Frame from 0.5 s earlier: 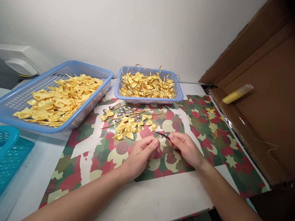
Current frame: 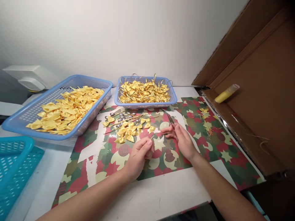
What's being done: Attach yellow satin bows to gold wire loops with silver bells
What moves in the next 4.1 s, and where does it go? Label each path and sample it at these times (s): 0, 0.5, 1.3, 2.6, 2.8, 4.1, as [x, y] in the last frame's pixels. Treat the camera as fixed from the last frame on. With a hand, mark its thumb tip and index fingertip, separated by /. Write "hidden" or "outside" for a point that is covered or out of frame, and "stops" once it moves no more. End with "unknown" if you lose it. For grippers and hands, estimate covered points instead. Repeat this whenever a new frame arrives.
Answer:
pink-handled thread snips: [172, 122] [179, 125] [190, 128] stops
thin gold wire: [152, 138] [146, 163] hidden [169, 154] [168, 155] [166, 155]
yellow satin bow: [149, 127] [149, 127] [149, 127] [151, 129] [160, 134] [157, 139]
left hand: [151, 140]/[150, 152] [147, 140]/[141, 151] outside [150, 129]/[148, 130] [157, 134]/[154, 135] [159, 142]/[154, 135]
right hand: [174, 126]/[168, 135] [182, 130]/[176, 133] [157, 162]/[150, 182] [171, 125]/[171, 128] [167, 131]/[167, 134] [162, 139]/[163, 143]

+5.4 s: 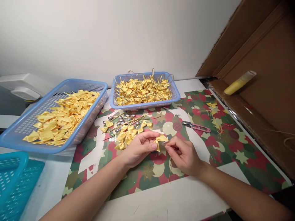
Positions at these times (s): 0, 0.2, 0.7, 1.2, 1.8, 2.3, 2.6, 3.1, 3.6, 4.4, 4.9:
left hand: [158, 146]/[158, 136] [159, 146]/[158, 136] [158, 146]/[159, 136] [158, 146]/[159, 135] [160, 149]/[162, 138] [158, 143]/[160, 136] [157, 143]/[159, 135] [157, 143]/[159, 135] [159, 144]/[160, 136] [160, 145]/[161, 139] [163, 147]/[164, 138]

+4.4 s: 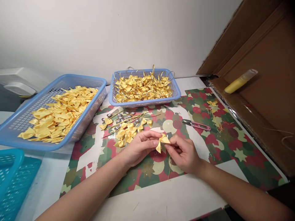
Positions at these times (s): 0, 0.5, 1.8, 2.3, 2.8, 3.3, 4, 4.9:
right hand: [168, 145]/[172, 152] [167, 146]/[172, 153] [167, 143]/[168, 148] [170, 144]/[167, 148] [170, 144]/[167, 150] [171, 145]/[167, 150] stops

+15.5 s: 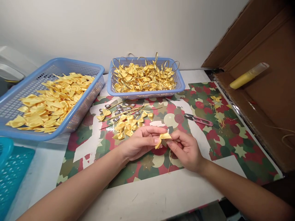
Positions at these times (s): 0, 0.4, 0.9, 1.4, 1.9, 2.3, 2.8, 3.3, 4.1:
thin gold wire: [171, 158] [171, 158] [172, 158] [173, 160] [179, 155] hidden [149, 124] [149, 110] [154, 112]
yellow satin bow: [162, 139] [164, 139] [163, 134] [167, 141] [163, 135] [160, 135] [150, 128] stops
left hand: [162, 141]/[165, 132] [163, 143]/[165, 132] [162, 139]/[163, 130] [170, 146]/[175, 135] [164, 146]/[170, 132] [154, 142]/[162, 134] [128, 127]/[136, 121] [138, 114]/[139, 114] [146, 110]/[146, 118]
right hand: [168, 141]/[169, 147] [165, 141]/[169, 147] [167, 138]/[167, 144] [168, 138]/[164, 141] [181, 141]/[177, 140] unknown

